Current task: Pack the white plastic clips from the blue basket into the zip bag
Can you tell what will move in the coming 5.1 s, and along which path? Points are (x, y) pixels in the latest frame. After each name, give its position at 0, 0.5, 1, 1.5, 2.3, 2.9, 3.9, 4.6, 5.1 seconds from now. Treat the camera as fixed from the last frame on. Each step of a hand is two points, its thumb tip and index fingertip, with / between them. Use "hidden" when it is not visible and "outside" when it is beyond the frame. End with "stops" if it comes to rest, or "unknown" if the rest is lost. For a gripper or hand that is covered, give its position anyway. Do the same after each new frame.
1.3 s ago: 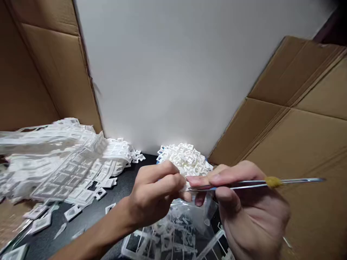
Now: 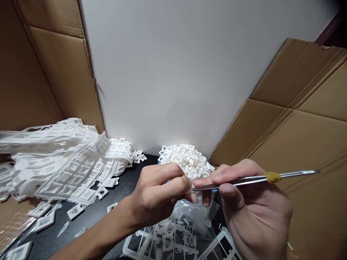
metal tweezers with yellow band: (255, 179) (256, 180) (247, 176) (256, 182) (277, 214) (266, 187) (263, 213) (266, 202) (268, 207)
left hand: (192, 184)/(189, 194) (195, 190)/(191, 195) (194, 187)/(189, 196) (192, 185)/(188, 193) (199, 198)/(190, 196) (196, 191)/(190, 195) (192, 188)/(190, 190) (196, 191)/(189, 193) (195, 188)/(190, 190)
right hand: (218, 179)/(218, 183) (219, 182)/(218, 185) (220, 179)/(219, 184) (212, 183)/(212, 184) (218, 193)/(214, 195) (215, 185)/(213, 189) (207, 188)/(202, 195) (212, 187)/(205, 192) (211, 191)/(204, 193)

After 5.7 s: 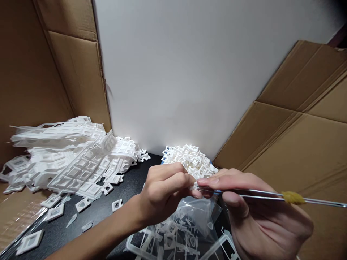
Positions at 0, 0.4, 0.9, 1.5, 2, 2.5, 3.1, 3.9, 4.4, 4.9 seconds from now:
metal tweezers with yellow band: (271, 196) (273, 199) (290, 174) (273, 177) (268, 180) (269, 173) (234, 175) (232, 194) (230, 199) (227, 200)
white plastic clip: (195, 186) (196, 188) (195, 182) (203, 190) (205, 190) (202, 175) (205, 180) (195, 178) (192, 180) (188, 178)
left hand: (201, 190)/(195, 193) (199, 192)/(195, 196) (197, 185)/(193, 187) (202, 186)/(198, 196) (205, 185)/(201, 194) (205, 172)/(201, 182) (209, 177)/(207, 180) (198, 179)/(202, 184) (194, 174)/(198, 190) (193, 176)/(195, 183)
right hand: (222, 184)/(208, 185) (218, 188)/(209, 192) (255, 174)/(238, 175) (249, 183)/(230, 186) (238, 184)/(223, 181) (247, 168)/(239, 177) (210, 174)/(210, 197) (200, 175)/(198, 197) (193, 180)/(186, 193) (194, 177)/(185, 190)

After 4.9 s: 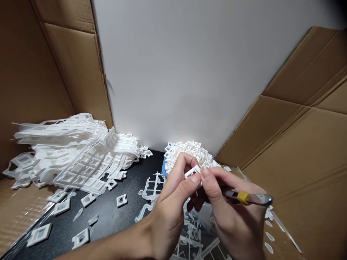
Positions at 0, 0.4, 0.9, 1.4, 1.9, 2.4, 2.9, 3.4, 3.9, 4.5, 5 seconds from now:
metal tweezers with yellow band: (234, 196) (230, 199) (244, 185) (235, 175) (239, 172) (240, 169) (234, 168) (232, 165) (230, 164) (266, 174) (306, 187)
white plastic clip: (194, 173) (193, 172) (201, 172) (198, 169) (200, 171) (204, 172) (204, 173) (209, 174) (208, 171) (212, 172) (204, 171)
left hand: (199, 172)/(200, 178) (194, 168)/(199, 181) (213, 170)/(213, 178) (202, 164)/(204, 183) (211, 169)/(209, 181) (215, 171)/(213, 182) (214, 172)/(213, 183) (210, 167)/(209, 176) (209, 167)/(199, 177) (211, 171)/(211, 180) (201, 162)/(206, 174)
right hand: (199, 172)/(190, 186) (197, 176)/(191, 187) (210, 173)/(200, 178) (203, 170)/(198, 180) (207, 169)/(204, 179) (209, 165)/(207, 182) (207, 165)/(209, 184) (215, 163)/(224, 189) (212, 162)/(215, 185) (241, 159)/(227, 179) (290, 182)/(251, 184)

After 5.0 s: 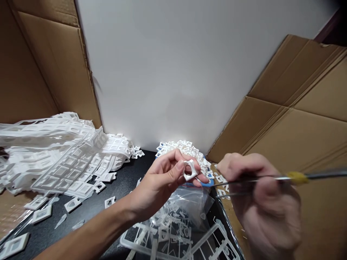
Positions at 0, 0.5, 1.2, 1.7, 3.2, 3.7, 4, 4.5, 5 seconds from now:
metal tweezers with yellow band: (274, 181) (263, 195) (266, 194) (262, 190) (253, 177) (262, 187) (269, 193) (281, 206) (215, 176)
white plastic clip: (190, 170) (187, 170) (188, 177) (190, 176) (193, 181) (180, 166) (185, 160) (193, 171) (179, 163)
left hand: (187, 161)/(191, 172) (187, 160)/(182, 174) (186, 162)/(186, 177) (190, 167)/(185, 180) (197, 177)/(188, 186) (181, 158)/(178, 168) (182, 153)/(181, 162) (196, 163)/(189, 165) (191, 160)/(189, 159)
right hand: (261, 177)/(229, 180) (213, 189)/(232, 181) (214, 182)/(230, 181) (215, 181)/(229, 181) (225, 179)/(228, 178) unknown

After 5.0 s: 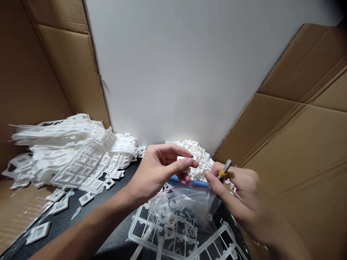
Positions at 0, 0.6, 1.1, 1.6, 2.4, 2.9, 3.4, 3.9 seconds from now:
metal tweezers with yellow band: (221, 176) (207, 194) (204, 218) (195, 217) (189, 214) (195, 228) stops
clear zip bag: (182, 217) (180, 214) (181, 227) (173, 224) (172, 218) (174, 226) (173, 224) (171, 222)
white plastic clip: hidden hidden hidden hidden (179, 194) (180, 188) (182, 201) hidden
left hand: (196, 159)/(194, 157) (180, 189)/(177, 188) (190, 195)/(187, 190) (181, 172)/(179, 166) (179, 197)/(179, 199) (172, 186)/(176, 191) (177, 204)/(182, 204) (177, 171)/(177, 170)
right hand: (206, 176)/(213, 191) (204, 187)/(199, 182) (199, 201)/(200, 215) (190, 201)/(193, 215) (190, 202)/(187, 199) (190, 210)/(187, 207) (191, 211)/(195, 227) (184, 221)/(189, 219)

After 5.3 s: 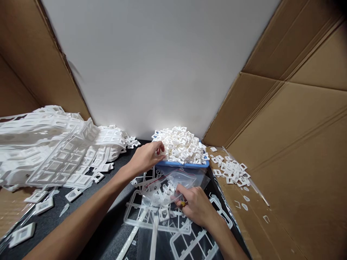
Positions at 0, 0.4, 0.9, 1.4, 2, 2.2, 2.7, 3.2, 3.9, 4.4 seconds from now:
metal tweezers with yellow band: (183, 203) (183, 203) (183, 204) (184, 204) (191, 209) (190, 208) (189, 208) (190, 209) stops
white plastic clip: hidden hidden (159, 153) (159, 143) hidden hidden hidden hidden hidden hidden
white plastic clip: hidden hidden hidden hidden hidden hidden hidden (174, 155) (167, 166) (169, 171)
left hand: (166, 156)/(163, 152) (167, 156)/(164, 152) (166, 154)/(164, 152) (165, 141)/(168, 144) (176, 184)/(175, 186) (174, 158)/(169, 153) (167, 149)/(164, 149) (172, 158)/(178, 153) (171, 172)/(171, 165) (172, 173)/(168, 171)

